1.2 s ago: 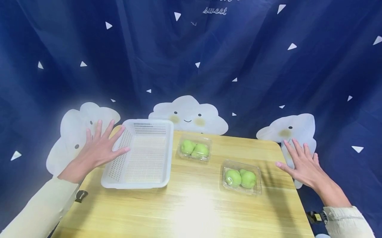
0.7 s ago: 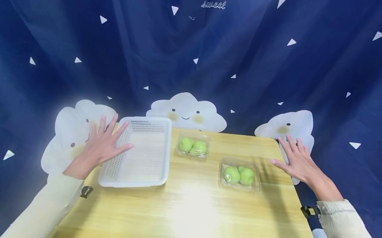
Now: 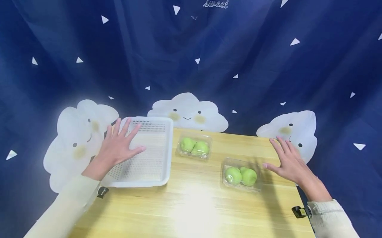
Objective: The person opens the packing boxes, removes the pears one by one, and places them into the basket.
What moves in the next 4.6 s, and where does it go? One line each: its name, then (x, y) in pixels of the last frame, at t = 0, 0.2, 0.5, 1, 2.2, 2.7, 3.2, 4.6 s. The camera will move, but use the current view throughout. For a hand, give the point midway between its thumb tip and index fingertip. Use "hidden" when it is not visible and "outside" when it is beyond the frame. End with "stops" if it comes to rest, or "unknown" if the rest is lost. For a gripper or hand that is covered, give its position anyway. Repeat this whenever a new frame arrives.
left hand: (140, 136) (144, 138) (150, 138) (157, 141) (172, 144) (178, 147) (181, 149) (192, 156)
right hand: (268, 153) (264, 154) (262, 155) (256, 159) (245, 165) (240, 168) (238, 171) (235, 179)

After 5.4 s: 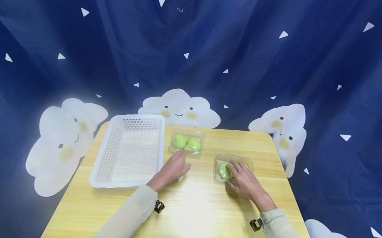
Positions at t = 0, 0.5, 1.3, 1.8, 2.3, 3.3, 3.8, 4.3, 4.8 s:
left hand: (189, 158) (195, 161) (202, 167) (207, 168) (210, 167) stops

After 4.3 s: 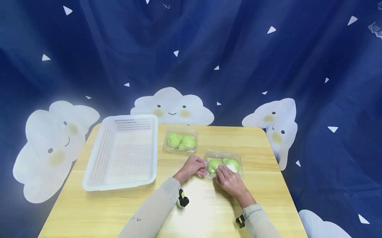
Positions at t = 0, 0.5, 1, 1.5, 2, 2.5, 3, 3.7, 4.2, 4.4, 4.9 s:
clear plastic clamshell box with two green pears: (224, 166) (224, 166) (224, 166) (223, 161) (223, 161) (222, 161) (221, 162) (218, 163) (215, 164) stops
left hand: (206, 166) (205, 166) (206, 166) (210, 171) (208, 169) (207, 167) (205, 166) (201, 166) (197, 167) (197, 167) (193, 164)
right hand: (217, 173) (216, 173) (216, 173) (215, 172) (213, 171) (211, 173) (211, 174) (208, 173) (205, 174) (206, 173) (219, 167)

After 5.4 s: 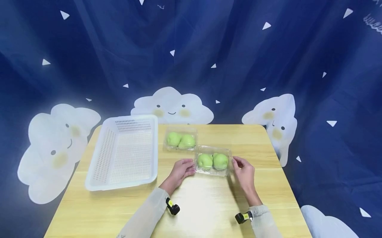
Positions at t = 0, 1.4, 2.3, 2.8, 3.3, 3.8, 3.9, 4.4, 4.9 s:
left hand: (192, 163) (214, 177) (215, 174) (215, 174) (216, 176) (216, 174) (216, 174) (219, 176) (219, 176)
right hand: (233, 160) (233, 165) (232, 167) (231, 166) (229, 167) (229, 169) stops

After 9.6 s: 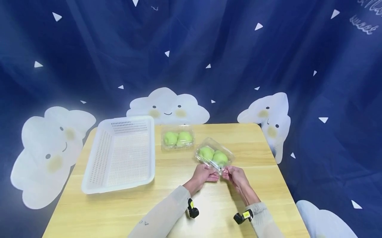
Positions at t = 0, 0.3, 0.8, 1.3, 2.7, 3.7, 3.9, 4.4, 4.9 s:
right hand: (225, 170) (226, 169) (224, 168) (224, 168) (233, 149) (236, 138) (235, 137) (235, 143) (230, 153)

